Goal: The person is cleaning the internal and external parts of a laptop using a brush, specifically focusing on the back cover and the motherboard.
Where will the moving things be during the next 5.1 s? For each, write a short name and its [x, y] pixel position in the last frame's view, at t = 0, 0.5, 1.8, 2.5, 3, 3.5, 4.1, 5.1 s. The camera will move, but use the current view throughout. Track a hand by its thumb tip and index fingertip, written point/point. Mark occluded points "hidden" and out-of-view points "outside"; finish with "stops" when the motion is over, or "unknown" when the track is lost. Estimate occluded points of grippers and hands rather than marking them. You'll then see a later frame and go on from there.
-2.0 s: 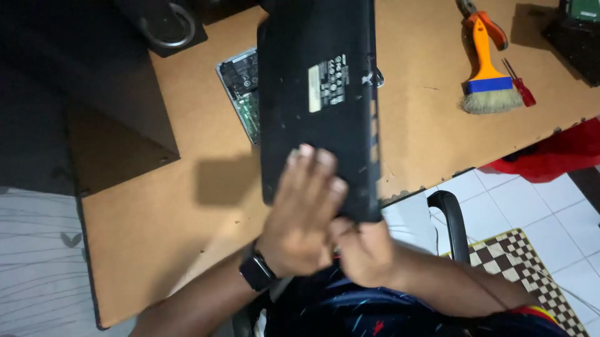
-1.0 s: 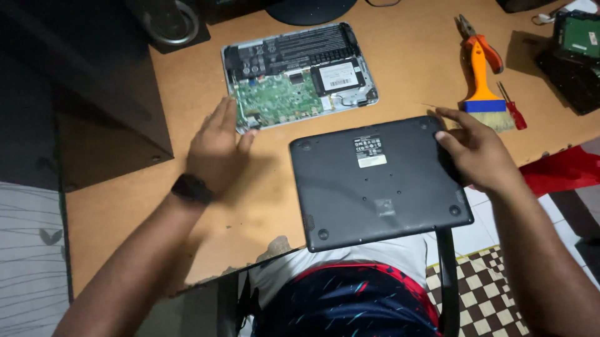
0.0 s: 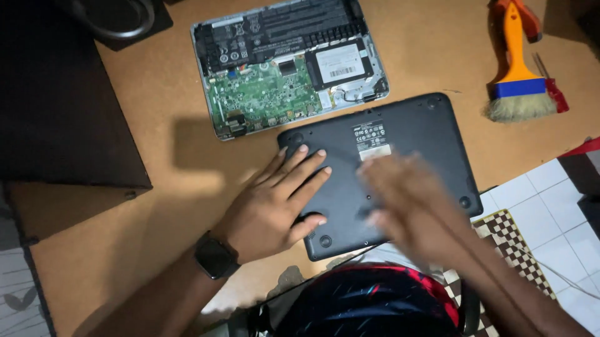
black laptop back cover: [379, 174] [382, 172] [375, 180] [382, 167] [380, 168] [376, 170] [376, 166] [399, 174]
left hand: [325, 218]/[329, 171] [329, 218]/[335, 170] [331, 262]/[353, 210] [340, 260]/[357, 203] [345, 259]/[355, 190] [343, 259]/[354, 193] [343, 258]/[354, 191] [281, 188]/[262, 146]
right hand: [378, 206]/[360, 174] [391, 194]/[397, 183] [441, 238]/[456, 176] [359, 285]/[352, 236] [406, 198]/[416, 147] [444, 200]/[440, 174] [404, 203]/[402, 184] [473, 212]/[510, 181]

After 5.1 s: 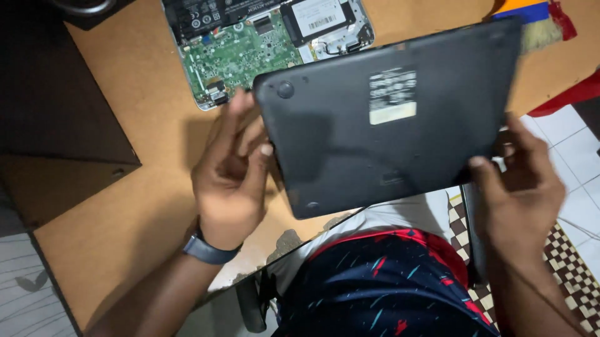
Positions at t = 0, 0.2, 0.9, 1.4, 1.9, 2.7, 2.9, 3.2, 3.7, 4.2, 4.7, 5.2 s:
black laptop back cover: [386, 122] [408, 114] [416, 113] [418, 113] [413, 114] [313, 116] [301, 105] [327, 102] [332, 96] [320, 88] [347, 100] [382, 109]
orange-handled paint brush: [523, 7] [523, 7] [523, 7] [523, 7] [523, 7] [523, 7] outside outside hidden [361, 227] [470, 294] hidden
left hand: [261, 147]/[234, 102] [258, 145]/[243, 101] [249, 148]/[226, 99] [247, 149]/[222, 101] [242, 150]/[220, 103] [233, 134]/[223, 108] [223, 133]/[209, 104] [251, 162]/[208, 111] [268, 164]/[227, 113] [263, 171]/[230, 128] [281, 183]/[249, 148] [309, 190]/[318, 161]
right hand: [472, 157]/[511, 118] [514, 156]/[568, 110] [529, 184]/outside [528, 186]/outside [526, 185]/outside [500, 83]/[489, 51] outside outside outside [324, 216]/[329, 199] [423, 219]/[399, 193] [496, 186]/[474, 158]

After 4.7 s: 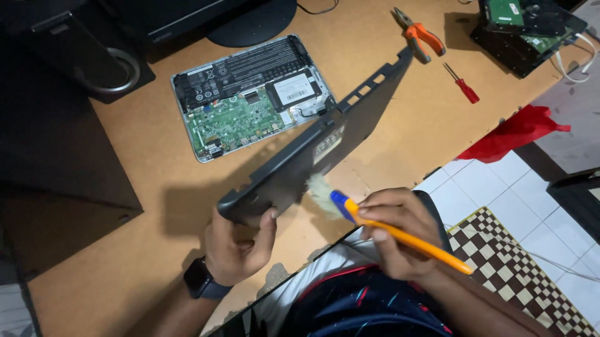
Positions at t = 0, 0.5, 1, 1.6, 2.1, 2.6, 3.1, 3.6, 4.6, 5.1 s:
black laptop back cover: [319, 150] [341, 152] [318, 139] [279, 122] [266, 115] stops
orange-handled paint brush: [366, 217] [410, 191] [378, 182] [385, 124] [297, 202] [321, 189] [359, 153] [359, 156] [376, 100] [339, 112]
left hand: [269, 218]/[242, 190] [292, 217]/[298, 193] [276, 208]/[276, 213] [263, 181]/[262, 182] [255, 181]/[253, 166] [257, 177]/[257, 168] [259, 174]/[260, 165] [259, 176]/[259, 165] stops
right hand: [380, 231]/[362, 215] [423, 199]/[408, 182] [367, 189]/[369, 157] [380, 126]/[372, 119] [294, 210]/[286, 181] [321, 190]/[310, 173] [362, 151]/[341, 141] [361, 153]/[345, 144] [360, 93]/[373, 71] [335, 95]/[335, 72]

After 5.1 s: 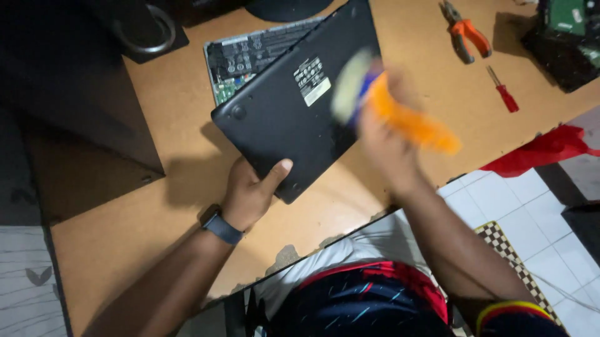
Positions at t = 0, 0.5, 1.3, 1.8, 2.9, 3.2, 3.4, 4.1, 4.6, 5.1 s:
black laptop back cover: [305, 101] [310, 109] [308, 102] [308, 103] [318, 108] [313, 108] [316, 108] [317, 107] [314, 108] [306, 110]
orange-handled paint brush: [384, 105] [363, 113] [325, 138] [322, 148] [245, 105] [233, 143] [237, 155] [260, 165] [265, 188] [400, 97]
left hand: [288, 160]/[286, 145] [288, 157]/[285, 158] [287, 159]/[288, 143] [285, 159]/[287, 148] [289, 164]/[279, 173] [290, 166]/[282, 167] [289, 164]/[282, 172] [294, 170]/[279, 179] [290, 172]/[289, 171] [295, 164]/[286, 156]
right hand: [379, 87]/[385, 63] [344, 129]/[338, 104] [327, 142]/[331, 136] [325, 152]/[318, 140] [247, 118]/[244, 108] [244, 137]/[241, 127] [256, 135]/[253, 133] [264, 155]/[276, 152] [281, 172]/[279, 174] [383, 101]/[384, 96]

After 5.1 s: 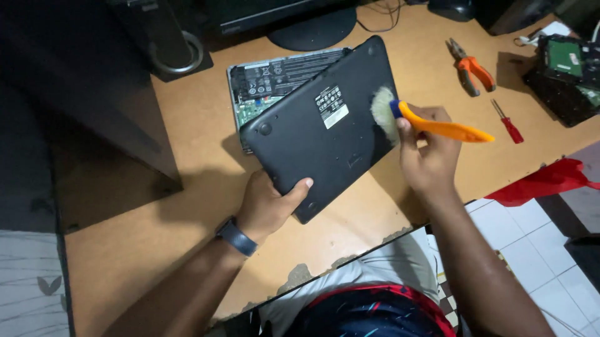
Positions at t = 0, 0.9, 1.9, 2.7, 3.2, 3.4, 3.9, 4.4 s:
black laptop back cover: [323, 128] [352, 142] [345, 167] [347, 146] [331, 126] [330, 117] [315, 117] [312, 114]
orange-handled paint brush: [415, 120] [487, 127] [466, 152] [472, 154] [349, 141] [289, 182] [304, 204] [300, 230]
left hand: [312, 180]/[302, 172] [307, 188]/[307, 170] [307, 178]/[309, 169] [233, 145]/[276, 127] [244, 149]/[282, 122] [234, 149]/[260, 136] [225, 134]/[251, 121] [214, 131]/[225, 108]
right hand: [399, 122]/[400, 118] [475, 117]/[460, 134] [450, 151]/[451, 137] [440, 145]/[460, 145] [323, 143]/[320, 138] [270, 190]/[263, 181] [290, 216]/[280, 207] [290, 236]/[283, 219]

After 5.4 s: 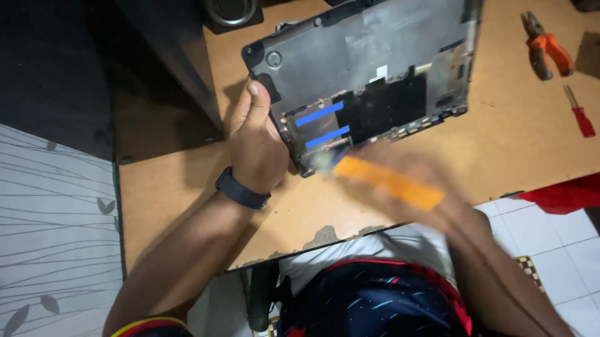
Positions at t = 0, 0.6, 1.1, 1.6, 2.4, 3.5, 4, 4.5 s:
black laptop back cover: [367, 80] [365, 91] [372, 106] [381, 112] [402, 112] [402, 113] [383, 110] [385, 104]
orange-handled paint brush: [361, 171] [428, 160] [474, 167] [436, 147] [353, 154] [552, 96] [535, 139] [503, 114]
left hand: [252, 82]/[275, 61] [262, 94]/[265, 82] [278, 93]/[294, 76] [303, 100]/[304, 78] [321, 139]/[312, 101] [328, 137]/[324, 102] [315, 117]/[302, 86] [308, 110]/[302, 82]
right hand: [366, 185]/[351, 164] [430, 165]/[438, 147] [454, 171]/[455, 162] [434, 151]/[434, 136] [372, 150]/[384, 123] [533, 90]/[529, 83] [517, 148]/[524, 157] [488, 116]/[505, 105]

